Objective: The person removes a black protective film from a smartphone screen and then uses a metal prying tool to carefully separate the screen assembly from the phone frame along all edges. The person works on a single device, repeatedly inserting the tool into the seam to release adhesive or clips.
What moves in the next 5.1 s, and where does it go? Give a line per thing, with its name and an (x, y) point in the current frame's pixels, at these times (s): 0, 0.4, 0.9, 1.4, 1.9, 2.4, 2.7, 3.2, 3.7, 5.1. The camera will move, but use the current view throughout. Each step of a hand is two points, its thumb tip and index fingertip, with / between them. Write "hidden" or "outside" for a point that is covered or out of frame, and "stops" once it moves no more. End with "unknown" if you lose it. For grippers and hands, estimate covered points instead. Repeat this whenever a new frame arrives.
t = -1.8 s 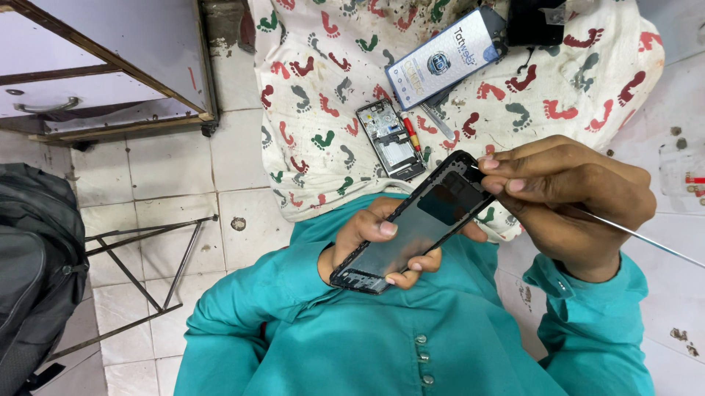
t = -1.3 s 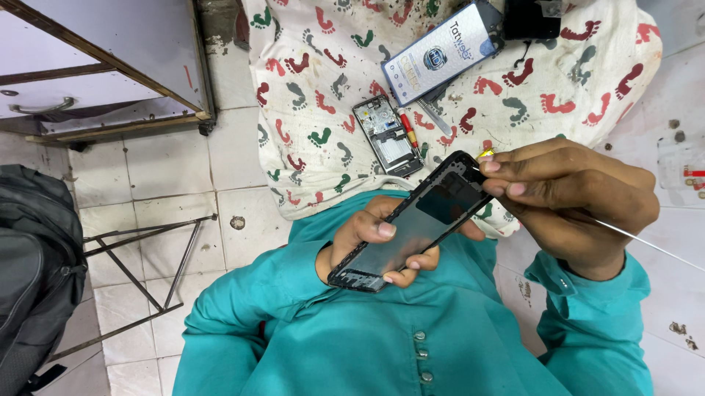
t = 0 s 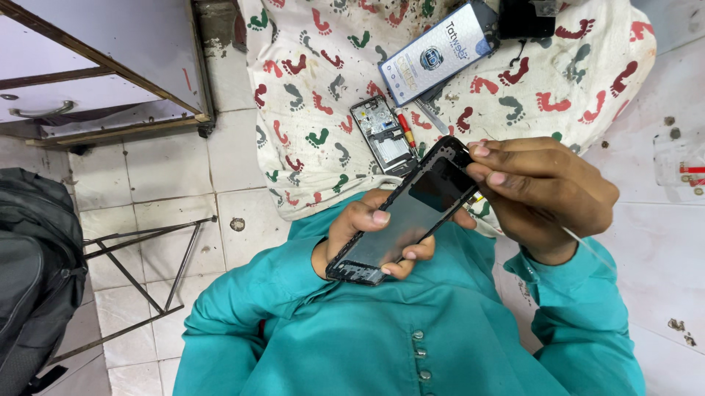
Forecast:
black phone frame: (405, 213) (401, 216) (398, 232) (413, 273) (397, 212) (360, 135) (334, 151) (344, 189) (368, 205) (318, 176)
thin metal prying tool: (545, 209) (576, 214) (646, 257) (598, 269) (493, 189) (486, 159) (461, 216) (431, 234) (440, 223) (468, 243)
left hand: (384, 219)/(453, 198) (380, 224)/(448, 204) (343, 219)/(462, 257) (352, 268)/(452, 283) (403, 204)/(437, 212) (236, 115)/(356, 59) (248, 130)/(284, 28) (291, 204)/(328, 92) (350, 236)/(372, 132) (298, 200)/(329, 64)
right hand: (466, 165)/(498, 175) (480, 182)/(519, 175) (617, 191)/(607, 170) (569, 244)/(542, 195) (467, 167)/(469, 148) (455, 173)/(454, 180) (426, 200)/(423, 216) (401, 205)/(414, 207) (399, 206)/(417, 200) (476, 248)/(401, 241)

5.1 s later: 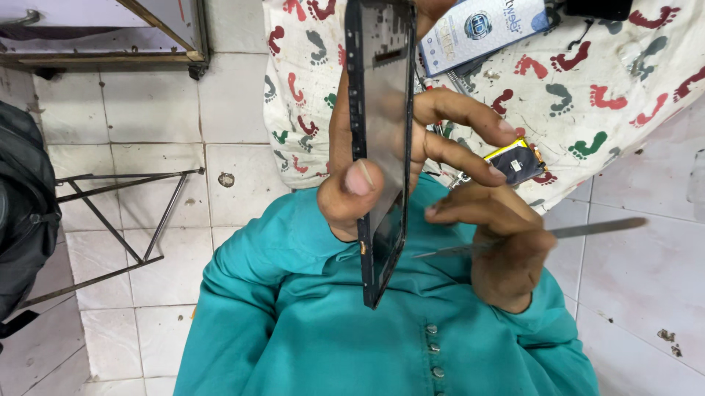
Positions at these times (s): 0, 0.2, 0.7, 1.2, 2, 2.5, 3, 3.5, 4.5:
black phone frame: (381, 143) (364, 142) (338, 160) (328, 153) (390, 135) (389, 124) (409, 132) (402, 130) (411, 96)
thin metal prying tool: (529, 239) (538, 276) (495, 276) (499, 306) (495, 265) (478, 275) (502, 254) (502, 241) (513, 180)
left hand: (373, 174)/outside (371, 192)/(409, 8) (363, 199)/(399, 12) (350, 207)/(387, 22) (388, 119)/outside (393, 109)/(406, 10) (419, 147)/(435, 22) (421, 139)/(444, 29) (423, 97)/(462, 10)
right hand: (546, 247)/(440, 225) (495, 269)/(451, 225) (449, 261)/(449, 242) (413, 254)/(424, 252) (417, 230)/(408, 222) (409, 232)/(404, 228) (428, 217)/(421, 210) (424, 200)/(414, 194) (438, 141)/(422, 133)

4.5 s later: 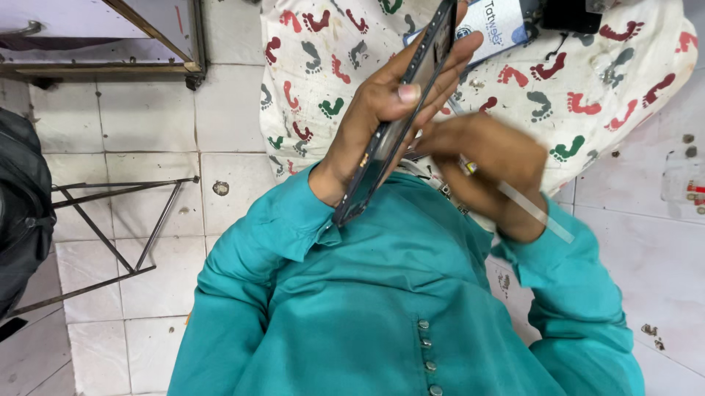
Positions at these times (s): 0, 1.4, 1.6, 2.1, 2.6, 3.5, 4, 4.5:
black phone frame: (402, 108) (343, 125) (345, 148) (374, 155) (388, 141) (396, 146) (389, 147) (424, 163)
thin metal prying tool: (496, 181) (524, 246) (507, 245) (480, 261) (426, 225) (430, 219) (455, 185) hidden
left hand: (414, 108)/(446, 33) (313, 106)/outside (269, 134)/outside (341, 169)/outside (386, 150)/(420, 16) (399, 162)/(432, 25) (388, 166)/(426, 26) (407, 206)/(448, 55)
right hand: (428, 148)/(413, 140) (449, 206)/(452, 195) (459, 216)/(445, 203) (408, 235)/(417, 206) (409, 175)/(419, 171) (408, 171)/(423, 167) (413, 158)/(425, 154) (418, 158)/(437, 138)

